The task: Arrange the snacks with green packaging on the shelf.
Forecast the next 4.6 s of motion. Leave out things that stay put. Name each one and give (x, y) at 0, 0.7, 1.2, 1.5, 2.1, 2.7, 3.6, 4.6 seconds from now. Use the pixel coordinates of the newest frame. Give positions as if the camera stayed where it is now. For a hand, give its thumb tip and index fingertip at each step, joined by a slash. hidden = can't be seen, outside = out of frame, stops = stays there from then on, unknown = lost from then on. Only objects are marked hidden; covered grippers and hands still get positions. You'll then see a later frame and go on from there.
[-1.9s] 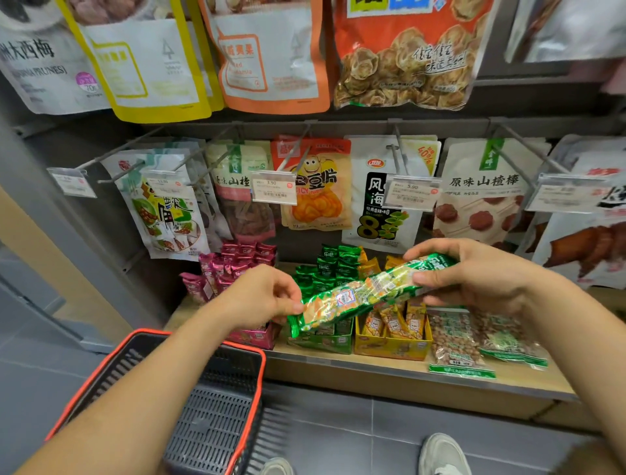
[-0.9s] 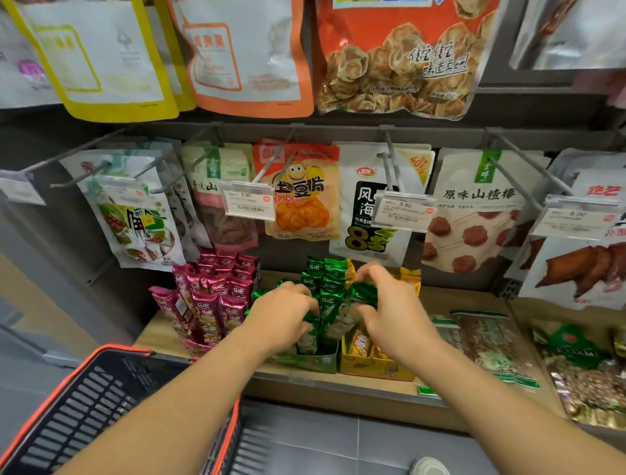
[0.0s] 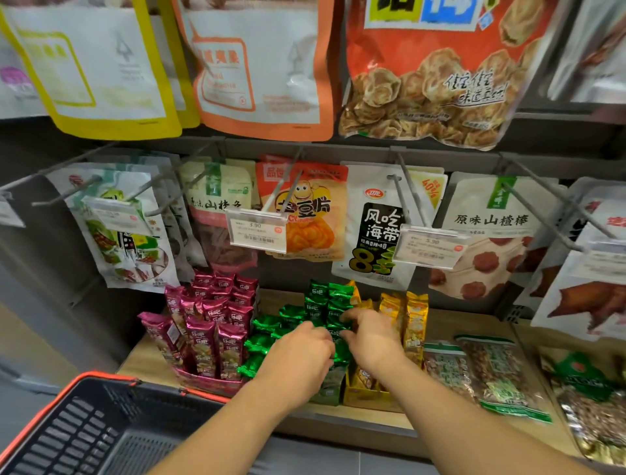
long green snack packet: (339, 328) (397, 358) (422, 403) (441, 427) (436, 408) (365, 354) (366, 373) (405, 414)
left hand: (332, 353)/(329, 350) (338, 346)/(355, 329) (400, 355)/(408, 333) (382, 352)/(382, 336) (333, 339)/(347, 323) (260, 316)/(271, 321) (367, 379)/(356, 363) (311, 337)/(321, 327)
right hand: (341, 329)/(339, 313) (418, 325)/(410, 318) (393, 338)/(387, 316) (379, 343)/(360, 341) (360, 370)/(342, 347) (436, 395)/(412, 356) (363, 367)/(358, 363) (360, 393)/(323, 357)

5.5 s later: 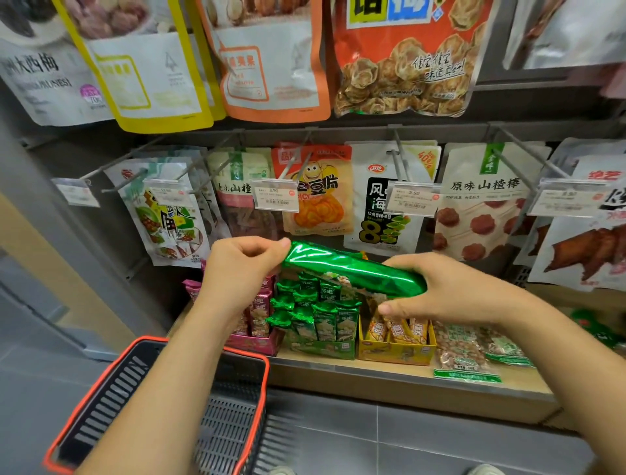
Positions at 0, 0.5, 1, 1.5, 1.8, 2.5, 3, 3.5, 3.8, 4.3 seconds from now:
long green snack packet: (354, 271) (338, 269) (350, 285) (360, 275) (362, 280) (359, 260) (383, 265) (430, 283) (409, 282) (359, 285)
left hand: (288, 239)/(292, 248) (314, 260)/(282, 248) (338, 287)/(325, 270) (325, 266)/(316, 258) (301, 282)/(302, 259) (277, 238)/(288, 257) (312, 285)/(312, 270) (360, 318)/(364, 286) (351, 316)/(352, 289) (346, 311)/(355, 299)
right hand: (375, 309)/(370, 282) (360, 309)/(363, 267) (357, 288)/(369, 289) (399, 275)/(385, 272) (434, 290)/(400, 268) (425, 225)/(410, 250) (453, 248)/(451, 225) (453, 258)/(447, 233) (428, 261)/(427, 237) (361, 275)/(361, 265)

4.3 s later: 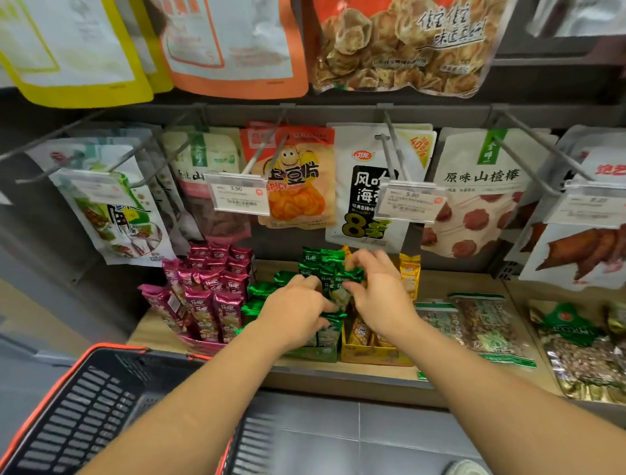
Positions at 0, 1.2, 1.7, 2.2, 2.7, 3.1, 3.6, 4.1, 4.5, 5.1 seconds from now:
long green snack packet: hidden (330, 275) (346, 292) (354, 386) (375, 366) (405, 359) (420, 350) (382, 308) (388, 340) (333, 318)
left hand: (328, 319)/(338, 304) (328, 321)/(328, 293) (302, 290)/(315, 284) (349, 277)/(350, 289) (319, 271)/(330, 273) (321, 272)/(328, 265) (330, 289)/(344, 277) (333, 275)/(342, 272) (309, 250)/(311, 264) (336, 255)/(299, 233)
right hand: (345, 280)/(346, 269) (344, 263)/(339, 255) (393, 256)/(376, 248) (352, 286)/(358, 268) (322, 304)/(314, 294) (342, 290)/(322, 302) (349, 286)/(344, 301) (342, 287)/(353, 288) (332, 298)/(331, 278) (325, 303)/(336, 295)

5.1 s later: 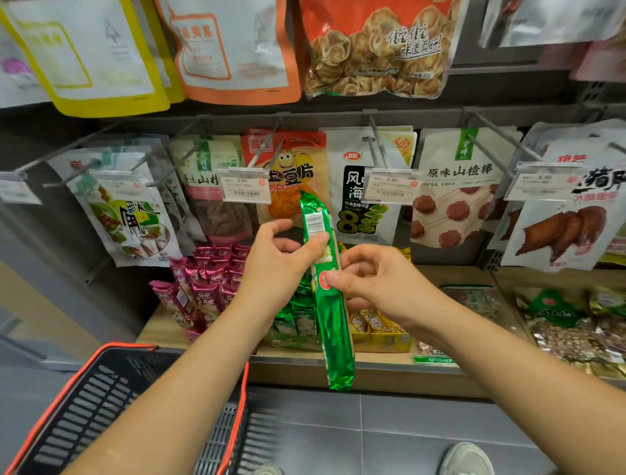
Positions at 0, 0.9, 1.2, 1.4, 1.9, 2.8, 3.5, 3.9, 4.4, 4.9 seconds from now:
long green snack packet: (329, 292) (371, 261) (383, 251) (368, 263) (362, 288) (371, 288) (405, 305) (405, 300) (398, 291) (403, 291)
left hand: (329, 235)/(296, 222) (333, 293)/(324, 284) (316, 273)/(320, 265) (314, 266)/(318, 257) (319, 266)/(330, 255) (316, 266)/(332, 262) (323, 264)/(335, 262) (305, 261)/(320, 252) (334, 248)/(328, 270) (332, 271)/(347, 258)
right hand: (321, 278)/(330, 272) (396, 216)/(392, 228) (415, 219)/(422, 222) (412, 239)/(429, 216) (343, 297)/(337, 260) (352, 297)/(341, 269) (360, 317)/(343, 263) (357, 289)/(342, 263) (361, 289)/(343, 264) (362, 277)/(355, 273)

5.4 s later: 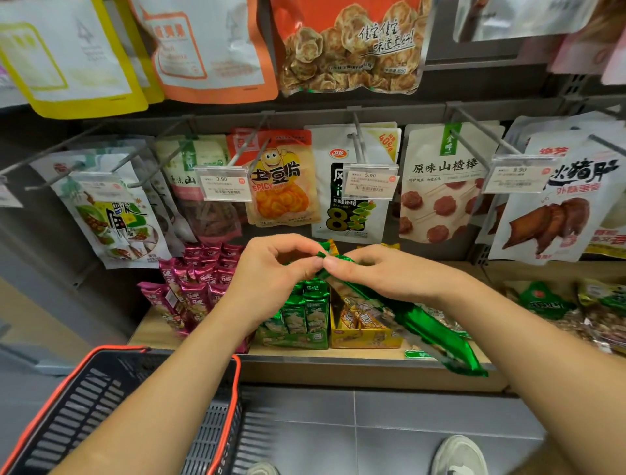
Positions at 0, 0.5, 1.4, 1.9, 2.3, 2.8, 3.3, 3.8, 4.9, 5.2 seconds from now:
long green snack packet: (401, 315) (404, 320) (365, 311) (356, 272) (363, 269) (376, 273) (349, 250) (346, 245) hidden hidden
left hand: (323, 262)/(332, 254) (330, 254)/(330, 248) (288, 232)/(292, 234) (374, 327)/(355, 278) (369, 324)/(370, 287) (350, 278)/(343, 243) (315, 256)/(318, 231) (324, 267)/(331, 238) (303, 241)/(313, 231) (313, 256)/(315, 246)
right hand: (321, 260)/(321, 285) (319, 249)/(350, 280) (326, 277)/(323, 267) (347, 232)/(348, 226) (353, 240)/(374, 227) (366, 274)/(360, 253) (372, 271)/(358, 239) (347, 240)/(346, 215) (371, 265)/(365, 251) (340, 250)/(331, 236)

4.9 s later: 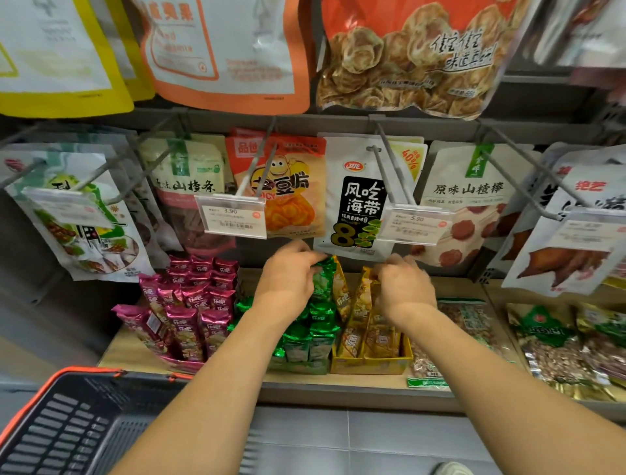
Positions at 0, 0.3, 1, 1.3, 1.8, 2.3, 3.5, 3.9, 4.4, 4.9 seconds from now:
long green snack packet: hidden hidden (339, 272) (384, 275) (385, 381) (401, 406) (385, 338) (397, 359) (369, 343) (368, 364)
left hand: (311, 266)/(322, 253) (320, 281)/(322, 267) (318, 297)/(318, 293) (315, 297)/(316, 275) (404, 316)/(406, 291) (356, 305)/(357, 310) (348, 285)/(352, 280) (328, 277)/(332, 277) (314, 259)/(289, 240) (366, 299)/(366, 295)
right hand: (383, 293)/(375, 275) (350, 275)/(339, 258) (348, 258)/(350, 245) (416, 277)/(418, 261) (406, 306)/(411, 286) (352, 338)/(357, 286) (356, 349)/(355, 281) (347, 359)/(348, 314) (350, 353)/(343, 326) (382, 292)/(347, 301)

